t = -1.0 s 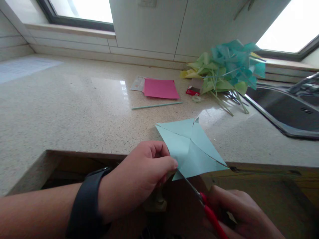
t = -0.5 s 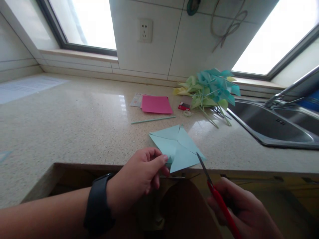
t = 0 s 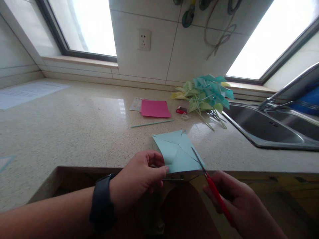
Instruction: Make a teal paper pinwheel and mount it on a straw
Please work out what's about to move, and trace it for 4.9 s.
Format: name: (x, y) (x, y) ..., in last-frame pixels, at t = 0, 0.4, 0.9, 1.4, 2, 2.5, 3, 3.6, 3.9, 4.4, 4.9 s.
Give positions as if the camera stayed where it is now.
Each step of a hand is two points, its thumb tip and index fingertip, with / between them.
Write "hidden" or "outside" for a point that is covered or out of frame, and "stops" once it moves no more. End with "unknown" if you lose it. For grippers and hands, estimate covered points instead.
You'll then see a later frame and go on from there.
teal paper square: (178, 150) (174, 147) (165, 139) (168, 136) stops
red-handled scissors: (209, 181) (223, 152) (209, 136) (202, 130) stops
small red pin box: (182, 110) (182, 110) (182, 110) (182, 110) (183, 109) (182, 104) (180, 104) (179, 109) (179, 110) (177, 111) (176, 113)
left hand: (174, 170)/(168, 166) (165, 154)/(158, 161) (151, 145)/(143, 150) (146, 142)/(146, 140) (165, 168)/(169, 156) (165, 166)/(168, 154) (163, 166)/(168, 156) stops
right hand: (202, 187)/(208, 198) (218, 155)/(219, 157) (211, 138)/(206, 136) (206, 130)/(208, 132) (182, 112)/(184, 110) (183, 110)/(185, 110) (182, 111)/(183, 111) (180, 115)/(181, 113) (181, 115)/(179, 111) (182, 115)/(179, 114) (182, 117)/(180, 116)

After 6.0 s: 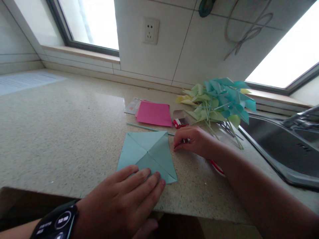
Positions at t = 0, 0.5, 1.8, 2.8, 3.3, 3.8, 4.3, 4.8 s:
left hand: (159, 218)/(165, 185) (157, 204)/(159, 192) (149, 159)/(150, 169) (150, 168)/(156, 165) (146, 177)/(149, 173) (144, 173)/(148, 171) (142, 174)/(149, 173) (141, 175)/(148, 175)
right hand: (173, 148)/(176, 150) (171, 146)/(172, 147) (156, 173)/(155, 174) (155, 170)/(156, 167) (155, 175)/(157, 172) (174, 143)/(174, 146) (182, 149)/(174, 153) (183, 158)/(178, 160)

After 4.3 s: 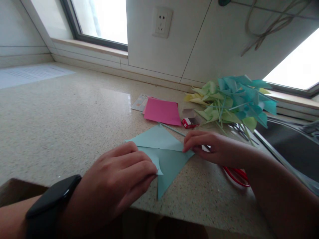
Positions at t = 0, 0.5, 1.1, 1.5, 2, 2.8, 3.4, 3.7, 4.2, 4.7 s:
left hand: (152, 176)/(160, 176) (151, 177)/(158, 177) (158, 184)/(162, 182) (159, 185)/(164, 181) (157, 186)/(162, 182) (159, 183)/(163, 181) (158, 183)/(162, 182) (158, 182)/(161, 181) (158, 181)/(161, 180) (157, 180)/(164, 181)
right hand: (193, 150)/(184, 154) (194, 161)/(189, 162) (179, 167)/(175, 160) (171, 170)/(170, 160) (168, 169)/(170, 159) (168, 169)/(171, 170) (168, 172)/(170, 173) (170, 173)/(170, 172) stops

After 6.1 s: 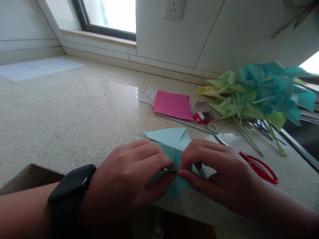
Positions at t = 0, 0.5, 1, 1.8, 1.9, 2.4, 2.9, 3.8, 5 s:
teal paper square: (173, 151) (174, 155) (174, 157) (173, 169) (173, 169) (170, 165) (170, 162) (173, 146) (183, 158)
left hand: (170, 175)/(173, 174) (169, 176)/(170, 178) (167, 179)/(171, 174) (166, 173)/(172, 163) (167, 172)/(172, 162) (165, 167)/(172, 158) (168, 167)/(172, 157) (175, 182)/(167, 185) (170, 207)/(167, 197)
right hand: (180, 173)/(185, 174) (177, 175)/(183, 176) (181, 174)/(179, 177) (177, 164)/(173, 166) (177, 163)/(173, 166) (179, 161)/(174, 162) (176, 165)/(178, 170) (182, 177)/(182, 184) (210, 136)/(201, 123)

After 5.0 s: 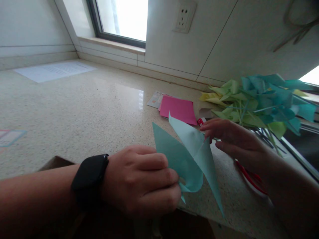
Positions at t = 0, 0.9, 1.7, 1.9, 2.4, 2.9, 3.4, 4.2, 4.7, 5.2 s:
teal paper square: (188, 158) (191, 149) (191, 148) (193, 149) (191, 151) (185, 138) (187, 142) (184, 141) stops
left hand: (178, 196)/(174, 190) (171, 179)/(176, 180) (170, 179)/(177, 179) (171, 176)/(177, 176) (173, 187)/(182, 188) (173, 175)/(183, 174) (174, 177)/(182, 177) (172, 177)/(182, 175) (173, 179)/(182, 177) (173, 176)/(182, 177)
right hand: (212, 141)/(204, 129) (224, 139)/(223, 139) (223, 152)/(216, 149) (233, 148)/(231, 152) (203, 170)/(197, 170) (191, 162)/(190, 167) (197, 163)/(189, 154) (188, 166)/(189, 162) (189, 166)/(187, 163) (190, 169)/(188, 166)

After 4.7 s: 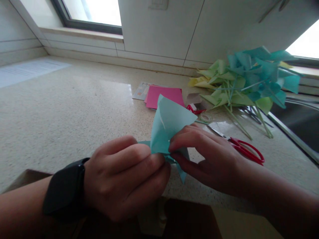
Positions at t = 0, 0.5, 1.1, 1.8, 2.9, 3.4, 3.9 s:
teal paper square: (167, 130) (167, 130) (167, 130) (170, 126) (176, 126) (172, 120) (169, 118)
right hand: (176, 156)/(172, 154) (177, 159)/(173, 157) (176, 159)/(174, 161) (176, 172)/(175, 168) (190, 168)/(175, 166) (181, 157)/(173, 160) (177, 154)/(174, 157)

